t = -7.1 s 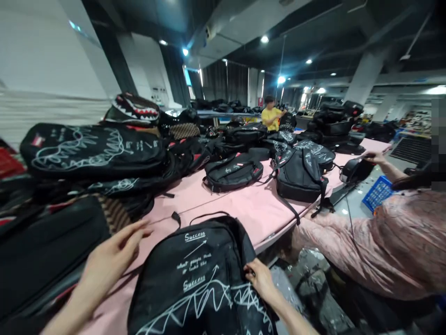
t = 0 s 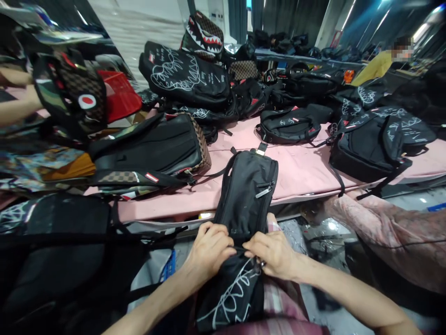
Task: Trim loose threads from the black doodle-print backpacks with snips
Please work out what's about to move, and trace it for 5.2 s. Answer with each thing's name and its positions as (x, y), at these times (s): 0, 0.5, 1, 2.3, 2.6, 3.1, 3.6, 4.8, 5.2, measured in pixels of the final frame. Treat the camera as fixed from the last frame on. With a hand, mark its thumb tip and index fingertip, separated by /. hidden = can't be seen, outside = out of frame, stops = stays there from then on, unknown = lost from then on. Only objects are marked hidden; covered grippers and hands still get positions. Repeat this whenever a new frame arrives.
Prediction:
black doodle-print backpack: (240, 242) (217, 237) (259, 227) (255, 237) (260, 239) (255, 232) (253, 233) (272, 151) (271, 152)
small black thread snips: (259, 264) hidden hidden (284, 215) (278, 219) (269, 223) (262, 227) (323, 150) (331, 147)
left hand: (232, 244)/(231, 247) (173, 243)/(179, 244) unknown
right hand: (248, 254)/(243, 250) (261, 205)/(258, 208) (276, 247)/(261, 235) (268, 229)/(267, 228) (272, 245)/(269, 237) (285, 265)/(279, 266) (272, 225)/(265, 224) (313, 146)/(317, 140) (330, 135)/(324, 136)

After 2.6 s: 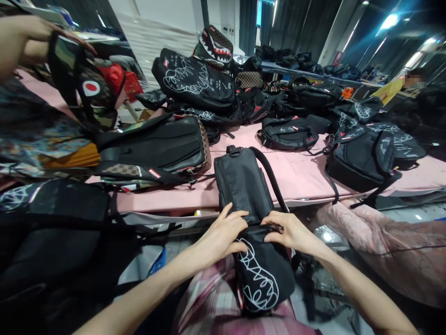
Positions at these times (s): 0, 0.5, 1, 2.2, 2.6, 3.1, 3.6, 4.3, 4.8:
black doodle-print backpack: (252, 231) (248, 226) (246, 226) (268, 149) (268, 150) (261, 166) (262, 157) stops
small black thread snips: (270, 213) (262, 218) (255, 221) (312, 150) (319, 148) (337, 140) (327, 128) (328, 116) (330, 106)
left hand: (250, 248)/(247, 235) (247, 255)/(247, 258) (226, 173)/(220, 166) (258, 167)/(257, 168) (260, 172)/(260, 169) (220, 111)/(222, 111) (292, 163)/(292, 138) (283, 172)/(287, 156) (281, 161)/(289, 131)
right hand: (264, 236)/(261, 230) (274, 256)/(269, 258) (265, 220)/(259, 219) (303, 146)/(308, 142) (318, 138)/(314, 139) (325, 132)/(325, 142) (320, 127)/(319, 135) (311, 156)/(296, 147) (328, 110)/(318, 99)

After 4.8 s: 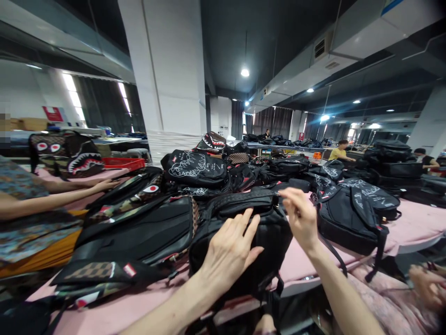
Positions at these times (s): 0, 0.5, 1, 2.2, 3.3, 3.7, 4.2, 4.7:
black doodle-print backpack: (240, 249) (249, 261) (255, 262) (259, 259) (246, 237) stops
small black thread snips: (282, 200) (278, 189) (266, 198) (292, 208) (279, 221) (274, 226) (280, 222) (280, 232)
left hand: (258, 245)/(259, 220) (271, 263)/(266, 219) (242, 214)/(251, 209) (249, 202)/(244, 213) (264, 199)/(249, 211) (254, 198)/(250, 202) (242, 227)/(240, 239) (240, 241)/(245, 241)
right hand: (281, 203)/(274, 196) (262, 202)/(257, 204) (257, 202)/(265, 211) (282, 215)/(286, 223) (269, 223)/(273, 234) (264, 223)/(269, 230) (268, 221)/(271, 228) (267, 231)/(272, 238)

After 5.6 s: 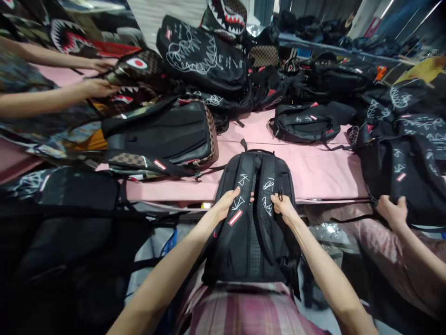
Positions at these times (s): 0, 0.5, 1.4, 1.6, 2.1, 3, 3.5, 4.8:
black doodle-print backpack: (254, 219) (251, 219) (249, 220) (247, 219) (245, 218) stops
small black thread snips: (279, 197) (278, 198) (253, 196) (247, 193) (240, 192) (237, 206) (268, 221) (261, 217)
left hand: (243, 187)/(252, 193) (240, 194)/(249, 202) (224, 205)/(223, 211) (222, 203)/(226, 205) (223, 202)/(225, 206) (232, 202)/(224, 214) (248, 219)/(254, 201) (250, 218)/(254, 202)
right hand: (270, 194)/(279, 200) (268, 197)/(276, 204) (251, 201)/(249, 194) (247, 197)/(245, 191) (241, 194)/(238, 191) (240, 209)/(235, 207) (272, 226)/(269, 219) (267, 221)/(259, 214)

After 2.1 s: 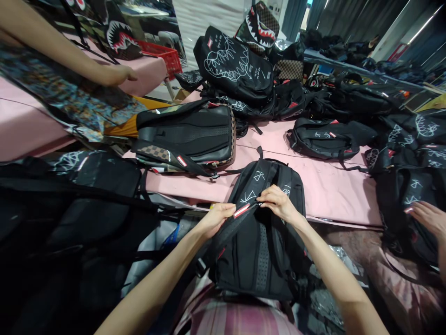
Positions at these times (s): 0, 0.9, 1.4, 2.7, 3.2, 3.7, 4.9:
small black thread snips: (259, 203) (255, 217) (285, 238) (279, 234) (277, 234) (278, 214) (279, 219)
left hand: (242, 211)/(242, 214) (251, 213)/(241, 223) (268, 235)/(273, 215) (270, 234)/(273, 216) (269, 234)/(270, 215) (252, 229)/(254, 213) (257, 230)/(259, 214)
right hand: (260, 205)/(257, 201) (258, 221)/(253, 218) (288, 244)/(287, 236) (284, 239)/(278, 230) (282, 238)/(276, 230) (281, 219)/(278, 214) (282, 222)/(279, 217)

